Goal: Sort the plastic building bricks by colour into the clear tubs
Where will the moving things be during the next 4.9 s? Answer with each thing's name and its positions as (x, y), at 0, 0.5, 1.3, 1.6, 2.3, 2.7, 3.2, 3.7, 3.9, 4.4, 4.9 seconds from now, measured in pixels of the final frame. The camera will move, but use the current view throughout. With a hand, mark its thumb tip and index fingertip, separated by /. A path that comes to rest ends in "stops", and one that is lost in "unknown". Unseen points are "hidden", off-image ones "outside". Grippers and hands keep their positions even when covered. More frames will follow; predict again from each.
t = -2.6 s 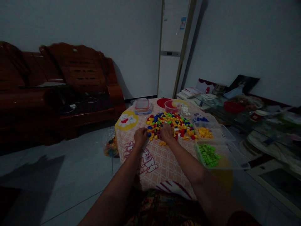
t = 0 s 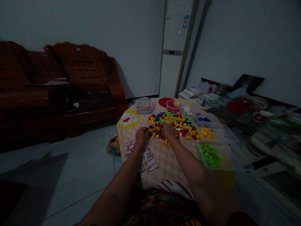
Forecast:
green building brick: hidden hidden hidden hidden hidden hidden (163, 128) (216, 148) hidden hidden hidden

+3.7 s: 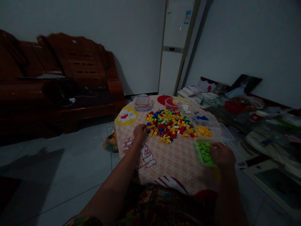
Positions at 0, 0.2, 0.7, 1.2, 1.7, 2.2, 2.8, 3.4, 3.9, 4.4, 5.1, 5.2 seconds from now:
small white and green brick: hidden hidden hidden hidden (198, 141) hidden hidden hidden hidden hidden (204, 150) (204, 150)
yellow building brick: hidden hidden hidden hidden hidden (170, 142) (170, 142) (171, 142) (207, 128) hidden hidden hidden
left hand: (145, 129)/(147, 127) (145, 129)/(147, 127) (145, 129)/(147, 126) (145, 129)/(147, 126) (146, 129)/(150, 124) (148, 128)/(149, 125) (147, 128)/(148, 125) (147, 128)/(149, 126) (147, 128)/(149, 126) (147, 128)/(149, 127) (172, 141)/(172, 142) (172, 140)/(173, 141)
right hand: (211, 147)/(210, 146) (211, 145)/(210, 144) (160, 129)/(158, 130) (156, 129)/(155, 128) (197, 141)/(196, 142) (185, 146)/(183, 145) (179, 148)/(178, 148) (172, 144)/(172, 143) (205, 129)/(206, 127) (175, 145)/(174, 146) (183, 158)/(179, 158) (182, 158)/(179, 158)

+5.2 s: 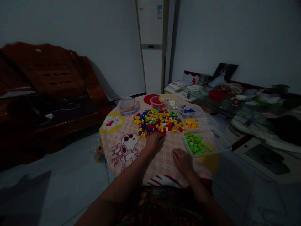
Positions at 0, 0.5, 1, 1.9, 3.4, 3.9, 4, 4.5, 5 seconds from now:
yellow building brick: hidden hidden hidden (154, 126) (179, 117) hidden hidden hidden hidden
left hand: (163, 139)/(163, 139) (156, 130)/(157, 128) (158, 134)/(157, 136) (151, 130)/(154, 126) (179, 121)/(182, 117) (177, 131)/(177, 131) (176, 131)/(177, 130) (176, 130)/(177, 130) (178, 125)/(179, 125)

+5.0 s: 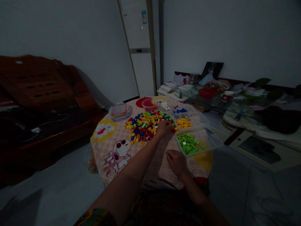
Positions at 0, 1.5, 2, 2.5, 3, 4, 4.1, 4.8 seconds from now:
yellow building brick: hidden (170, 128) (172, 121) hidden hidden hidden hidden hidden
left hand: (171, 126)/(172, 126) (169, 130)/(171, 130) (173, 127)/(175, 120) (148, 135)/(148, 134) (151, 145)/(152, 143) (161, 136)/(163, 130) (155, 138)/(157, 134) (155, 142)/(154, 145)

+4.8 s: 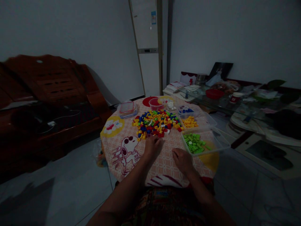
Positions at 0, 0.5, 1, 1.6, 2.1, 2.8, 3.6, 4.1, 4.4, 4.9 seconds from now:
yellow building brick: (158, 138) (171, 133) hidden hidden hidden hidden hidden hidden hidden hidden
yellow building brick: hidden hidden hidden hidden hidden hidden (168, 129) (191, 119) hidden hidden
left hand: (161, 139)/(160, 143) (173, 131)/(172, 133) (175, 124)/(176, 119) (169, 142)/(170, 142) (177, 131)/(177, 134) (168, 135)/(170, 134) (167, 131)/(169, 130) (188, 125)/(193, 121) (169, 131)/(172, 128) (159, 136)/(160, 133)

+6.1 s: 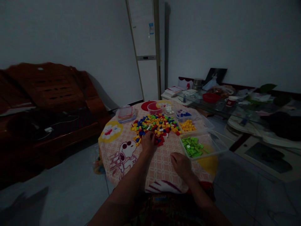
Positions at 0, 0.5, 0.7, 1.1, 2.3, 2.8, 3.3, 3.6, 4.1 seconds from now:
yellow building brick: (152, 134) (184, 124) hidden hidden hidden hidden hidden hidden hidden
left hand: (154, 136)/(155, 135) (182, 129)/(185, 122) (171, 134)/(175, 128) (157, 136)/(159, 135) (155, 138)/(156, 136) (156, 137)/(156, 135) (148, 132)/(151, 131) (152, 135)/(151, 128) (149, 135)/(152, 130)

